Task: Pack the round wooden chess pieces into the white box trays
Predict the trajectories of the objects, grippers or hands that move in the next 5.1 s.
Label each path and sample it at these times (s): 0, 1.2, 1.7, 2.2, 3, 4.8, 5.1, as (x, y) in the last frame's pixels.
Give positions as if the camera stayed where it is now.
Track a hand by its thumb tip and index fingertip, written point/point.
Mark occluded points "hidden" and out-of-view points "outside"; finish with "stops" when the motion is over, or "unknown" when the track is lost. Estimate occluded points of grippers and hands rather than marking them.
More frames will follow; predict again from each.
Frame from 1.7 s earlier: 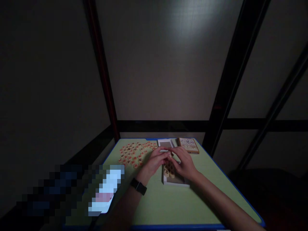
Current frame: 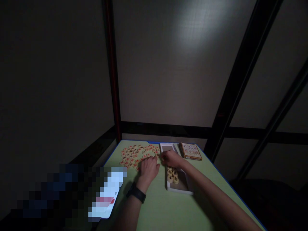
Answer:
left hand: (157, 165)/(156, 162) (157, 168)/(156, 172) (160, 168)/(159, 171) (166, 172)/(164, 173) (163, 171)/(163, 174) (168, 171)/(166, 172) (164, 172)/(165, 172)
right hand: (165, 163)/(163, 161) (157, 161)/(154, 162) (161, 151)/(157, 153) (154, 148)/(150, 148) (142, 150)/(137, 147) (152, 153)/(152, 151) (154, 155)/(154, 153)

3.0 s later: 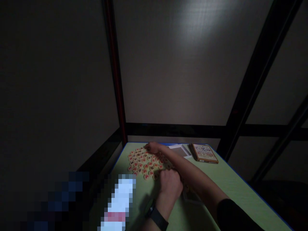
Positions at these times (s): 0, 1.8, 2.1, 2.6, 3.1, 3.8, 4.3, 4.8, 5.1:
left hand: (175, 177)/(175, 179) (180, 177)/(178, 178) (176, 178)/(177, 177) (174, 177)/(175, 178) (165, 172)/(167, 175) (168, 175)/(169, 178) (174, 179)/(175, 182) (167, 175)/(169, 178) (169, 176)/(170, 179)
right hand: (150, 153)/(144, 150) (160, 156)/(160, 153) (162, 158)/(163, 156) (168, 159)/(168, 159) (171, 162)/(169, 165) (174, 168)/(171, 164) (170, 163)/(167, 160) stops

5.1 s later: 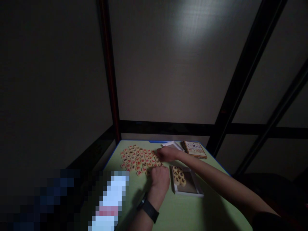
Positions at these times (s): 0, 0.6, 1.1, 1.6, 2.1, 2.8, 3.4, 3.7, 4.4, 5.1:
left hand: (162, 171)/(163, 174) (163, 172)/(165, 175) (164, 172)/(165, 175) (164, 172)/(164, 175) (164, 173)/(165, 176) (164, 174)/(166, 177) (168, 177)/(169, 179) (169, 178)/(170, 178) (169, 178)/(171, 179) (147, 161)/(149, 163)
right hand: (162, 161)/(160, 159) (161, 159)/(157, 157) (165, 157)/(162, 160) (164, 159)/(161, 160) (163, 161)/(161, 161) (165, 158)/(160, 161) (156, 161)/(154, 166) (149, 177)/(149, 174) (148, 171)/(148, 172) (165, 167)/(162, 170)

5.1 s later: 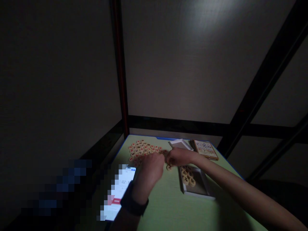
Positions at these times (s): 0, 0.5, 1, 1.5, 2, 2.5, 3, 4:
handful of round wooden chess pieces: (168, 165) (165, 159) (188, 171) (190, 162) (187, 160) (189, 161) (190, 166) (188, 162)
round wooden chess piece: hidden hidden hidden (174, 155) (181, 155) (184, 157) stops
left hand: (154, 158)/(157, 159) (137, 160)/(142, 159) (140, 157)/(143, 158) (172, 157)/(170, 158) (186, 159)/(181, 155) (188, 160)/(182, 161) (192, 165)/(187, 170) (188, 160)/(184, 166)
right hand: (172, 165)/(169, 167) (174, 168)/(170, 171) (191, 175)/(184, 172) (190, 164)/(186, 159) (187, 163)/(183, 157) (189, 162)/(185, 157) (188, 167)/(183, 162) (189, 164)/(185, 156)

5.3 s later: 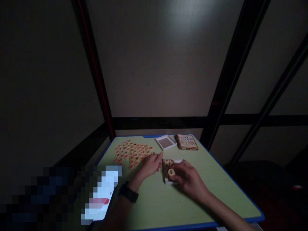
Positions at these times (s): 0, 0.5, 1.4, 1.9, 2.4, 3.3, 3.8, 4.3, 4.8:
handful of round wooden chess pieces: (171, 173) (168, 176) stops
left hand: (163, 152)/(161, 164) (164, 157)/(164, 169) (165, 167)/(163, 179) (166, 173)/(163, 183) (165, 172)/(163, 183) (164, 171)/(162, 183) (165, 172)/(165, 177) unknown
right hand: (172, 174)/(169, 168) (169, 178)/(167, 172) (172, 181)/(171, 179) (172, 182)/(171, 182) (178, 177)/(178, 178) (163, 155)/(161, 156) (145, 148)/(145, 150) (137, 151)/(135, 153) (138, 149)/(137, 149)

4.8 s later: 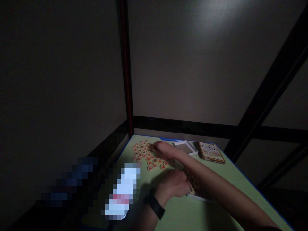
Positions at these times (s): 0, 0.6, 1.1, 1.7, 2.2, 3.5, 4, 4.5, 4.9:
round wooden chess piece: (153, 148) (203, 191) (203, 191) (198, 197) stops
round wooden chess piece: hidden hidden hidden hidden (149, 146) (196, 180) hidden hidden hidden
right hand: (156, 151)/(155, 151) (208, 196)/(202, 197) (207, 194)/(201, 194) (207, 185)/(206, 185) (207, 179)/(206, 182) (207, 188)/(205, 189) (205, 193)/(205, 194) (205, 173)/(199, 172) (199, 176)/(193, 177)

